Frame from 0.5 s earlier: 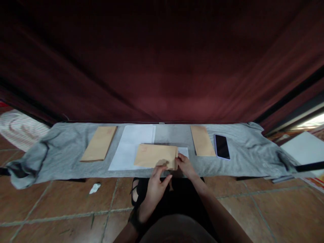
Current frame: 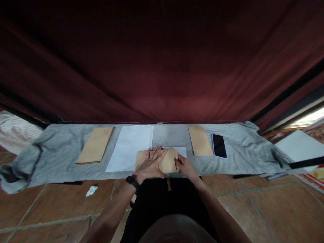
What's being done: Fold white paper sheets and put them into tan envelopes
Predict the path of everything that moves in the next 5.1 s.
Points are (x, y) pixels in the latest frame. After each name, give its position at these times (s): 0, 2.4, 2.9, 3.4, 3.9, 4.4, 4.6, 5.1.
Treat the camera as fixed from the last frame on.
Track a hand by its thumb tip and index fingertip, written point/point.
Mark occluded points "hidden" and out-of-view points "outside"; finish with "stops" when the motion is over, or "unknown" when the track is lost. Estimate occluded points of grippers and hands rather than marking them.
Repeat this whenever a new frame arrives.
tan envelope: (156, 161) (166, 166) (167, 167) (161, 164) (158, 161) (157, 160) (155, 159) (149, 158)
left hand: (163, 176)/(166, 151) (163, 177)/(168, 156) (162, 176)/(172, 159) (158, 171)/(166, 154) (161, 174)/(164, 151) (161, 170)/(163, 149) (159, 168)/(161, 148) (153, 167)/(153, 147)

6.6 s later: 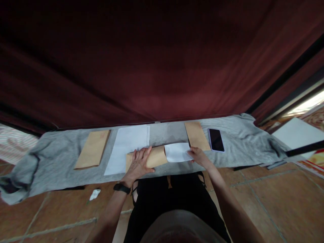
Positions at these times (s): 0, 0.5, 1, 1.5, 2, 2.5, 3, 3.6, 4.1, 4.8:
tan envelope: (147, 159) (149, 158) (153, 159) (157, 158) (157, 157) (167, 144) (168, 146) (167, 144) stops
left hand: (153, 169)/(150, 147) (155, 171)/(154, 148) (159, 171)/(158, 147) (161, 170)/(161, 148) (162, 168)/(164, 148) (162, 155)/(154, 148) (173, 157)/(171, 158) (173, 157)/(172, 157) (165, 158)/(164, 158) (171, 155)/(171, 148)
right hand: (188, 153)/(188, 157) (185, 152)/(184, 155) (175, 155)/(172, 159) (173, 157)/(173, 161) (175, 157)/(176, 154) (180, 153)/(180, 154) (178, 154)/(179, 154) (177, 153)/(177, 156) (182, 157)/(182, 161) (178, 161)/(173, 158)

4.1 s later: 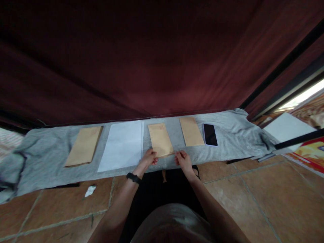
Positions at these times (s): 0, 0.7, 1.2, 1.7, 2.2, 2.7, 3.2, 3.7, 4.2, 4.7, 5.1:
left hand: (159, 153)/(158, 154) (165, 150)/(165, 144) (166, 138)/(164, 130) (165, 132)/(166, 126) (167, 145)/(169, 137) (167, 163)/(169, 151) (164, 166)/(167, 157) (163, 165)/(166, 156) (163, 163)/(164, 156) (163, 150)/(164, 142) (164, 136)/(166, 130)
right hand: (176, 152)/(176, 156) (172, 156)/(168, 153) (171, 156)/(167, 153) (170, 156)/(167, 152) (172, 155)/(169, 153) (173, 156)/(168, 152) (166, 157)/(161, 152) (164, 145)/(159, 139) (167, 152)/(163, 144) (169, 162)/(164, 152) (169, 161)/(164, 153)

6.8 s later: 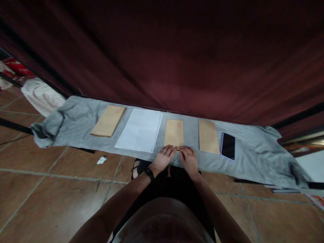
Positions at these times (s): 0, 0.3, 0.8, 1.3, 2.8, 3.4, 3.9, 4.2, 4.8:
left hand: (170, 156)/(177, 149) (169, 157)/(177, 152) (168, 157)/(177, 151) (168, 157)/(176, 152) (179, 157)/(181, 146) (184, 136)/(183, 127) (182, 130)/(183, 123) (181, 134)/(183, 128) (179, 149)/(182, 142)
right hand: (181, 153)/(178, 152) (181, 152)/(178, 151) (181, 152)/(179, 151) (181, 152)/(178, 149) (180, 159)/(180, 151) stops

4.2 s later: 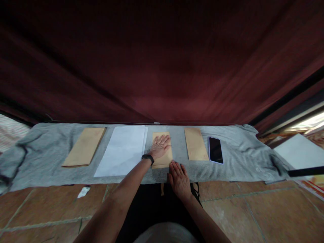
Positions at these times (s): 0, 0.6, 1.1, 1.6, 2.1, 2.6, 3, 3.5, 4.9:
tan envelope: (162, 150) (162, 149) (162, 148) (162, 149) (162, 149) (162, 150) (163, 150) (164, 142) (164, 148)
left hand: (169, 147)/(171, 139) (169, 163)/(171, 154) (164, 167)/(167, 157) (158, 167)/(160, 156) (158, 167)/(161, 156) (158, 167)/(160, 157) (156, 167)/(152, 154) (166, 158)/(163, 148) (170, 179)/(174, 167)
right hand: (170, 174)/(169, 164) (171, 175)/(169, 165) (171, 175)/(170, 165) (161, 178)/(161, 167) (169, 177)/(168, 166) (163, 179)/(162, 167) (167, 176)/(166, 166) (170, 161)/(167, 159) (166, 157)/(161, 150)

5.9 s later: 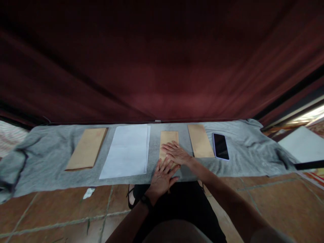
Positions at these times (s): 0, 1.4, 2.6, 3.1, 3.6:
tan envelope: (170, 148) (170, 149) (201, 139) stops
left hand: (178, 178)/(180, 167) (163, 162)/(160, 158) (198, 153)/(198, 151) (198, 154)/(197, 151) (195, 155)/(197, 148)
right hand: (167, 156)/(161, 150) (181, 167)/(179, 160) (204, 167)/(201, 162) stops

